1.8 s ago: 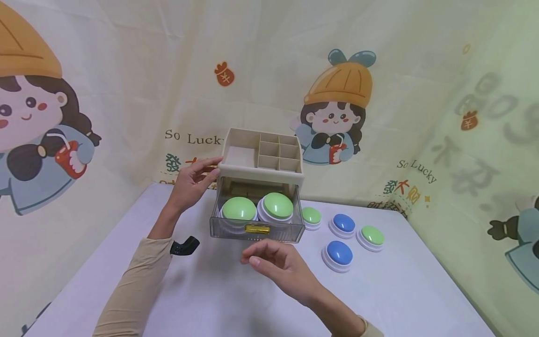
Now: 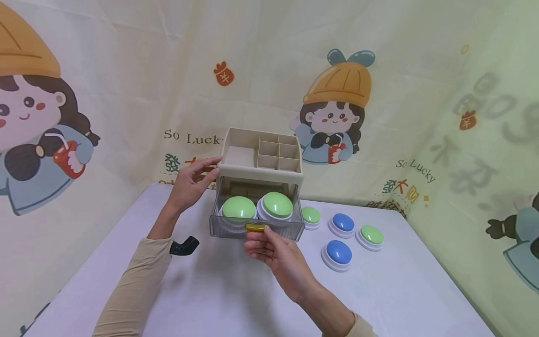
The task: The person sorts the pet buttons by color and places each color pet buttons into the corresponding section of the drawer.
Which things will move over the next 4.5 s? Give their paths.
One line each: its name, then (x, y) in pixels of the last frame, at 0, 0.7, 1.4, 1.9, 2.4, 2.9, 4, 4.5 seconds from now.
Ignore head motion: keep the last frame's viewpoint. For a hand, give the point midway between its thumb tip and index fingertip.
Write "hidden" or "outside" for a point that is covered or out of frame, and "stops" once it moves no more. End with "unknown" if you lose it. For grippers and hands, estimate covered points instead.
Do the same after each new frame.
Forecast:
translucent gray drawer with gold handle: (257, 220) (256, 211) (257, 199) (258, 193) stops
right hand: (253, 234) (252, 224) (255, 207) (255, 198) (256, 192) (255, 192) (250, 216) (255, 215)

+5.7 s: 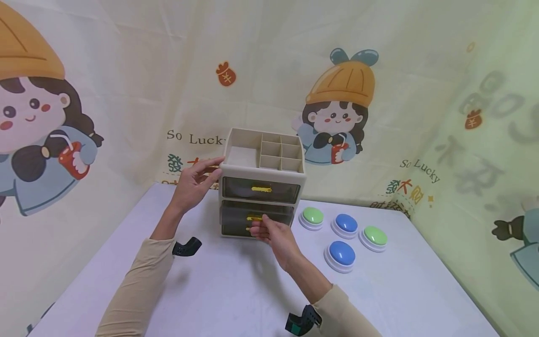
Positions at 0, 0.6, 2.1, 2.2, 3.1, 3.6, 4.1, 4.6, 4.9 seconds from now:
translucent gray drawer with gold handle: (257, 215) (256, 223) (254, 238) stops
right hand: (256, 222) (256, 235) (248, 266) (247, 273) (273, 283) (292, 280) (303, 260) (310, 241) (312, 234)

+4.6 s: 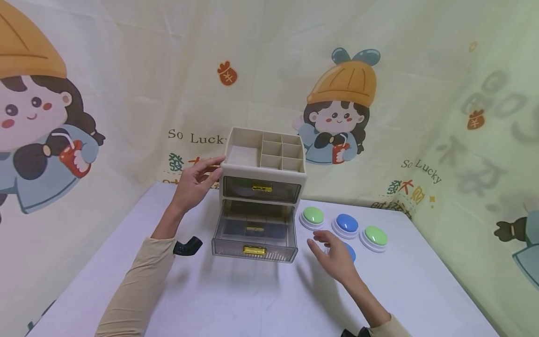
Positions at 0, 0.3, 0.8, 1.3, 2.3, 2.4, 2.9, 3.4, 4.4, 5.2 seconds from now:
right hand: (311, 241) (313, 234) (316, 225) (318, 222) (317, 218) (317, 217) (314, 218) (313, 219) (314, 215) (316, 214)

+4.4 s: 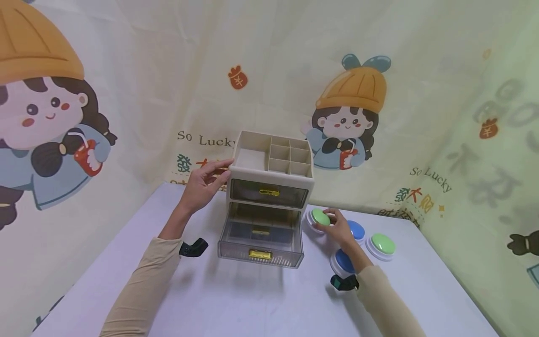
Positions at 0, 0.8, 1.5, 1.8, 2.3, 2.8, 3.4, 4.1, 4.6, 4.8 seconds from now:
green pet button: (319, 220) (320, 218) (325, 220) (328, 221) (324, 222) (315, 225) (299, 222) (279, 220) (265, 220) (262, 220)
right hand: (320, 220) (322, 219) (328, 223) (330, 225) (328, 228) (319, 232) (303, 230) (281, 226) (266, 224) (263, 224)

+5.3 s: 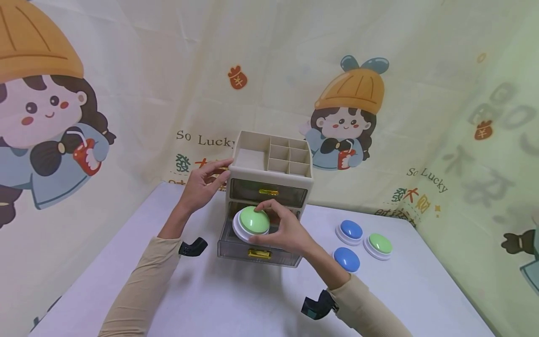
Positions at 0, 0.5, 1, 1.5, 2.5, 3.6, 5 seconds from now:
green pet button: (252, 224) (247, 227) (243, 235) stops
right hand: (251, 227) (247, 229) (247, 227) (254, 225) (277, 223) (309, 225) (340, 230)

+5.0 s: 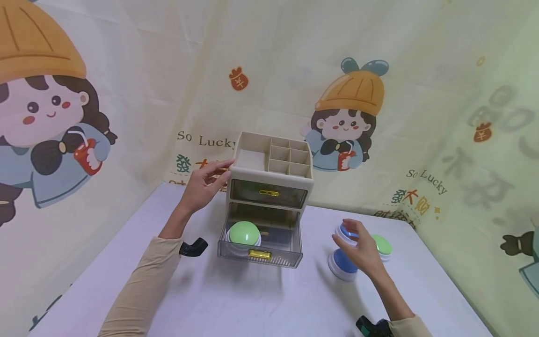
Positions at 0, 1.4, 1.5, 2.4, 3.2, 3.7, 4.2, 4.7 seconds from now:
right hand: (340, 231) (369, 237) (372, 238) (388, 242) (387, 244) (384, 245) (381, 245) (379, 244)

